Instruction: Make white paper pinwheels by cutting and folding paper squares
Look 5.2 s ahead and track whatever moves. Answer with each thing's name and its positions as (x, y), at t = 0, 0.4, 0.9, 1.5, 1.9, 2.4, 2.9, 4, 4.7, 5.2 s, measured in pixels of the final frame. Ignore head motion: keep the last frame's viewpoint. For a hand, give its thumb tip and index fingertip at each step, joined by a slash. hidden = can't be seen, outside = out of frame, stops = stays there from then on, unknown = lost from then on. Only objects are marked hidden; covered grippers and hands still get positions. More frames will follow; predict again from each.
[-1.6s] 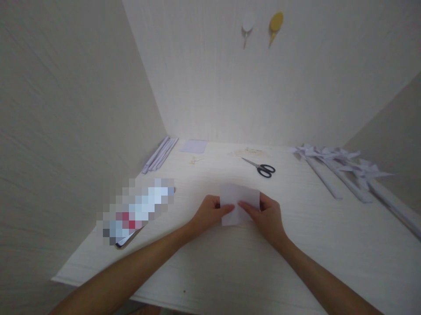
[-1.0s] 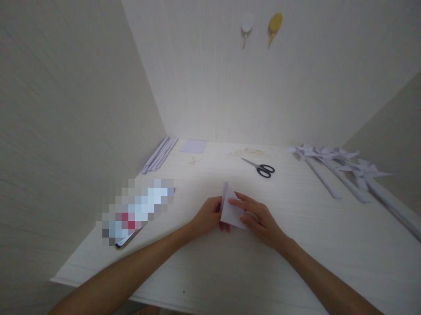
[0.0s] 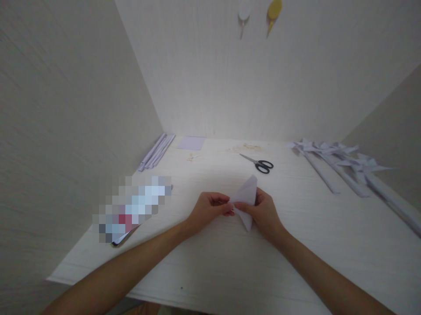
white paper square: (246, 200) (245, 201) (245, 201) (245, 201) (245, 202) (245, 202) (245, 201) (237, 204) (235, 207) (235, 207)
left hand: (235, 206)/(232, 202) (235, 205)/(234, 206) (236, 207)/(235, 206) (236, 208)/(235, 207) (235, 208)/(235, 207) (235, 207)/(235, 207) (236, 208)/(235, 207) (229, 203)/(227, 206) (224, 205)/(223, 208) (224, 206)/(223, 208)
right hand: (235, 203)/(240, 194) (235, 205)/(239, 193) (235, 206)/(239, 193) (234, 206)/(239, 191) (234, 206)/(239, 192) (234, 207)/(239, 192) (234, 207)/(239, 192) (250, 191)/(250, 186) (251, 224)/(238, 214) (251, 218)/(244, 216)

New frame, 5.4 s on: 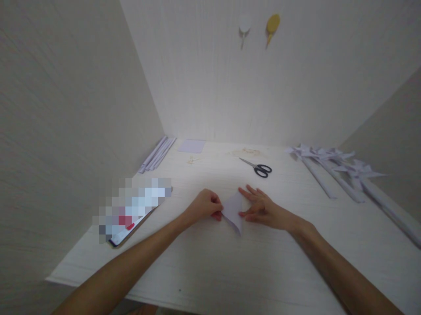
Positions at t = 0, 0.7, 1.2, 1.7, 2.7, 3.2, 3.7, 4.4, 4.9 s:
white paper square: (234, 210) (233, 214) (233, 200) (234, 229) (244, 256) (256, 249) (244, 256) (242, 255) (234, 236)
left hand: (223, 208)/(222, 211) (222, 208)/(221, 211) (224, 198)/(221, 202) (217, 203)/(222, 205) (222, 235)/(214, 238) (214, 205)/(204, 215) (231, 220)/(224, 223) (232, 229)/(224, 231) (226, 214)/(214, 218)
right hand: (245, 219)/(242, 220) (236, 232)/(235, 200) (245, 203)/(245, 190) (240, 221)/(251, 232) (247, 244)/(259, 246) (254, 233)/(261, 232) (244, 244)/(257, 245) (241, 242)/(255, 242) (248, 225)/(250, 225)

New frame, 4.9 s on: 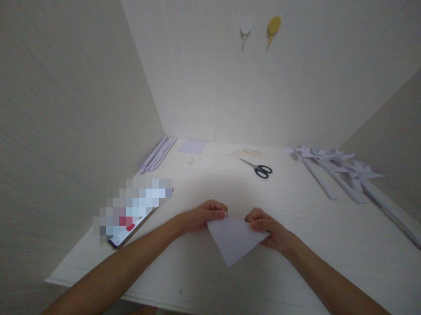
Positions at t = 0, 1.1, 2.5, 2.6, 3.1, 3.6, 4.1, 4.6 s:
white paper square: (236, 237) (239, 239) (230, 201) (230, 201) (230, 200) (223, 195) (235, 206) (238, 194)
black-handled scissors: (255, 167) (255, 167) (255, 167) (255, 167) (255, 165) (260, 159) (261, 201) (265, 196)
left hand: (227, 215)/(215, 219) (232, 214)/(225, 218) (227, 200)/(223, 210) (227, 200)/(223, 211) (227, 200)/(223, 211) (226, 203)/(221, 207) (230, 210)/(231, 207) (240, 203)/(238, 209)
right hand: (250, 226)/(252, 225) (240, 229)/(251, 231) (263, 168)/(264, 168) (262, 169)/(264, 169) (261, 170)/(262, 170) (255, 165)/(254, 171) (240, 210)/(244, 212) (245, 202)/(247, 208)

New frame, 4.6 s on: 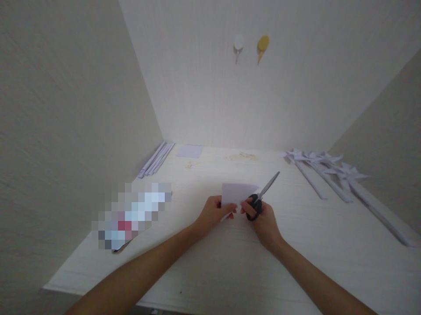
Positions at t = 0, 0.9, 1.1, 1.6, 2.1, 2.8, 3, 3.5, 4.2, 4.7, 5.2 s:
white paper square: (235, 196) (218, 181) (217, 181) (217, 182) (219, 182) (218, 182) (218, 182) (219, 183) (220, 183) (220, 183) (215, 179)
black-handled scissors: (259, 196) (241, 214) (240, 212) (240, 213) (240, 213) (240, 213) (241, 214) (241, 215) (241, 215) (241, 215) (249, 195)
left hand: (237, 204)/(235, 210) (220, 188)/(223, 190) (220, 188)/(222, 190) (220, 189)/(223, 190) (220, 189)/(223, 190) (221, 189)/(223, 191) (221, 189)/(223, 191) (221, 191)/(223, 192) (221, 192)/(223, 193) (221, 191)/(224, 192) (217, 186)/(219, 188)
right hand: (242, 203)/(244, 209) (241, 226)/(254, 231) (241, 226)/(255, 231) (242, 227)/(255, 230) (241, 227)/(255, 231) (243, 228)/(256, 231) (243, 228)/(256, 232) (243, 228)/(257, 231) (243, 229)/(259, 234) (244, 228)/(258, 235) (244, 206)/(250, 215)

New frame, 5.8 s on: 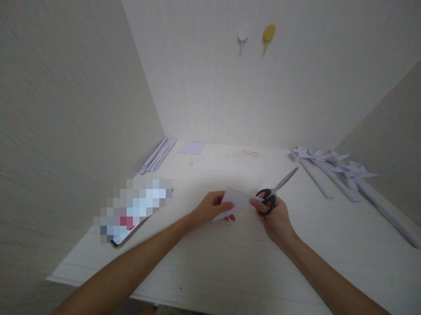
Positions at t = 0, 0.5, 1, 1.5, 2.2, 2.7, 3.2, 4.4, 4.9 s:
white paper square: (235, 203) (233, 203) (234, 205) (232, 205) (236, 210) (233, 203) (233, 206) (242, 179) (244, 172)
left hand: (236, 206)/(239, 203) (224, 188)/(242, 204) (228, 192)/(240, 205) (239, 216)/(241, 210) (232, 204)/(231, 197) (229, 199)/(226, 192) (231, 205)/(228, 192) (239, 184)/(239, 182) (241, 175)/(241, 173)
right hand: (250, 199)/(258, 200) (250, 199)/(258, 200) (250, 200)/(257, 201) (250, 201)/(256, 199) (252, 202)/(257, 200) (254, 201)/(259, 198) (251, 202)/(258, 201) (255, 191)/(265, 197) (250, 190)/(260, 194)

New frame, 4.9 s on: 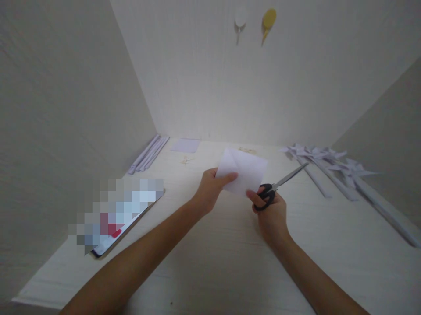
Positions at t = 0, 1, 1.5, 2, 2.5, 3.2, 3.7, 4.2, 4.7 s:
white paper square: (241, 171) (220, 152) (223, 156) stops
black-handled scissors: (274, 187) (239, 201) stops
left hand: (238, 175)/(238, 173) (218, 155)/(216, 149) (221, 159)/(219, 154) stops
right hand: (247, 191)/(258, 195) (235, 213)/(242, 225) (233, 212)/(241, 224) stops

